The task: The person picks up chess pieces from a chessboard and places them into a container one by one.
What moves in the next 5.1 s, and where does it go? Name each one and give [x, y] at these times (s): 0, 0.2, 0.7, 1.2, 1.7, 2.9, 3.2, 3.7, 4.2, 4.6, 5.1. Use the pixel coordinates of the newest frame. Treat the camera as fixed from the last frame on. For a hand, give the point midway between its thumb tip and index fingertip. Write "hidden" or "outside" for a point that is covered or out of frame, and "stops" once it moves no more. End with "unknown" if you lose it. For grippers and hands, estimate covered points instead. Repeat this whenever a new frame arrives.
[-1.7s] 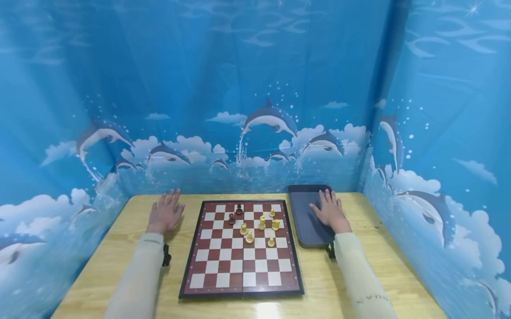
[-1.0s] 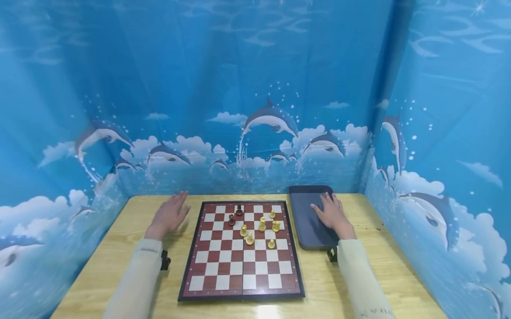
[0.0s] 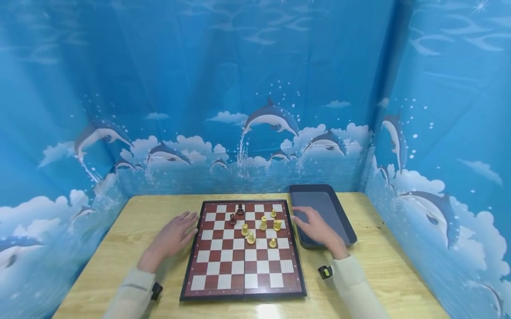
cream chess knight: [277, 225] [277, 225] [277, 225] [277, 224] [277, 226] [278, 221] [279, 220] [284, 220] [289, 218] [297, 216] [305, 216]
left hand: [196, 224] [201, 230] [199, 237] stops
right hand: [291, 214] [285, 217] [277, 223] [275, 224] [275, 224] [276, 219] [276, 220] [282, 219] [288, 216] [296, 214] [303, 214]

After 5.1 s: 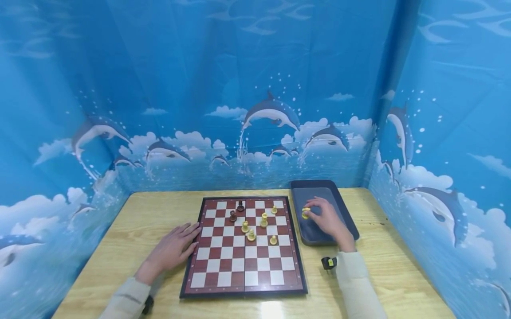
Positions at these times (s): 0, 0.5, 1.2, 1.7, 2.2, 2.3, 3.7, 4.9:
right hand: [304, 211] [308, 213] [308, 213] [300, 212] [289, 218] [287, 219] [272, 241] [271, 234]

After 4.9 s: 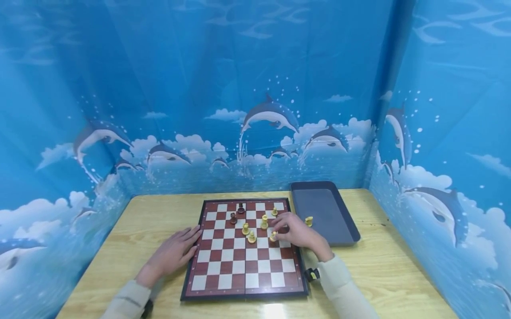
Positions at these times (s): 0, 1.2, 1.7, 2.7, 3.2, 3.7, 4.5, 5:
cream chess pawn: [273, 237] [282, 228] [292, 222] [310, 215] [316, 215] [318, 216] [319, 220] hidden
right hand: [271, 235] [281, 228] [290, 222] [310, 215] [316, 214] [318, 215] [319, 221] [319, 221]

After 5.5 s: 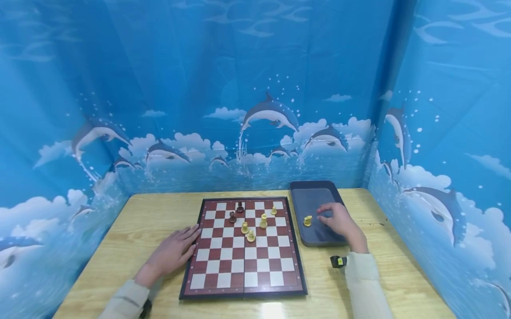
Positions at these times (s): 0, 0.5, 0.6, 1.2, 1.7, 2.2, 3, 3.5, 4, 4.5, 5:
right hand: [317, 216] [311, 215] [310, 215] [300, 216] [289, 217] [278, 219] [266, 219] [262, 219] [261, 220] [261, 222] [260, 218]

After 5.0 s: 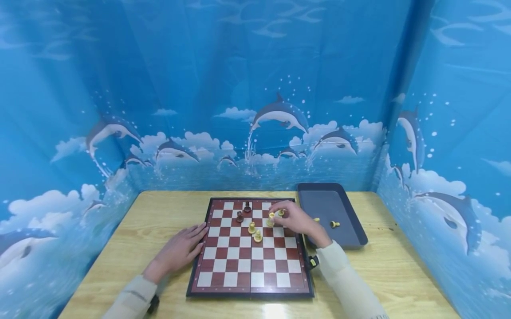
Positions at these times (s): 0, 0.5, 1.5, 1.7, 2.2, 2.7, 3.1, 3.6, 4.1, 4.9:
cream chess queen: [271, 220] [274, 221] [295, 216] [305, 213] [316, 217] [322, 224] [316, 234] stops
right hand: [268, 218] [271, 220] [293, 214] [302, 212] [313, 216] [319, 225] [320, 225] [318, 218] [312, 216] [296, 217]

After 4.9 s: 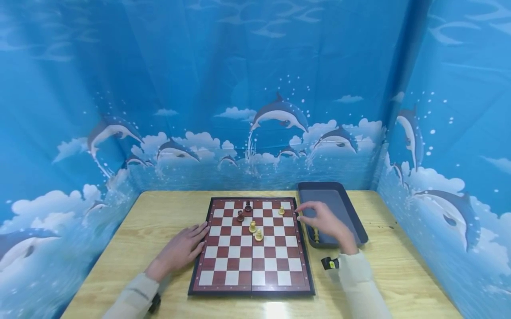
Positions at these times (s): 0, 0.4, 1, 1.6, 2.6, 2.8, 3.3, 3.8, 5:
right hand: [296, 215] [284, 218] [270, 225] [261, 231] [258, 233] [257, 234] [257, 236] [257, 237] [261, 232]

